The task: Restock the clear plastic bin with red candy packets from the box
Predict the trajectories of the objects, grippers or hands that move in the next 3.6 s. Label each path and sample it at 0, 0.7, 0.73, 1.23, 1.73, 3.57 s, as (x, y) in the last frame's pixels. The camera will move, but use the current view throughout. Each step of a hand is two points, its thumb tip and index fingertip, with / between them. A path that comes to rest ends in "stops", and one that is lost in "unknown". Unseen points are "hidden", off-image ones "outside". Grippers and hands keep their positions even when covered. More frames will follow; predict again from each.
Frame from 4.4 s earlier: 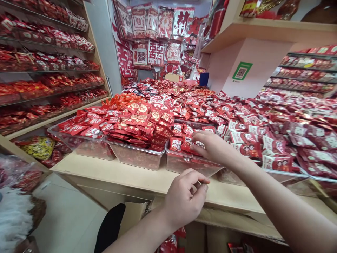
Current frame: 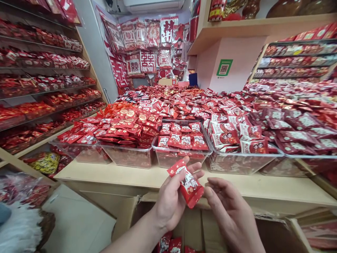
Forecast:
red candy packet with white cartoon print: (186, 183) (181, 185) (181, 185) (180, 183) (159, 140) (162, 136)
left hand: (184, 169)/(186, 157) (177, 170)/(196, 171) (177, 170)/(196, 171) (174, 169)/(192, 173) (180, 175)/(186, 177) (208, 177)/(211, 171)
right hand: (205, 192)/(204, 183) (192, 193)/(191, 200) (192, 194)/(191, 201) (199, 198)/(192, 192) (166, 142)/(168, 147) (230, 195)/(235, 208)

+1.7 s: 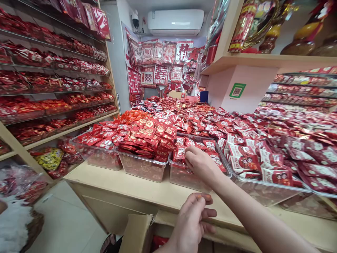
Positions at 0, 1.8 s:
red candy packet with white cartoon print: (181, 154) (189, 152)
left hand: (203, 196)/(208, 199) (242, 205)/(241, 197)
right hand: (186, 157)/(186, 162) (266, 231)/(272, 247)

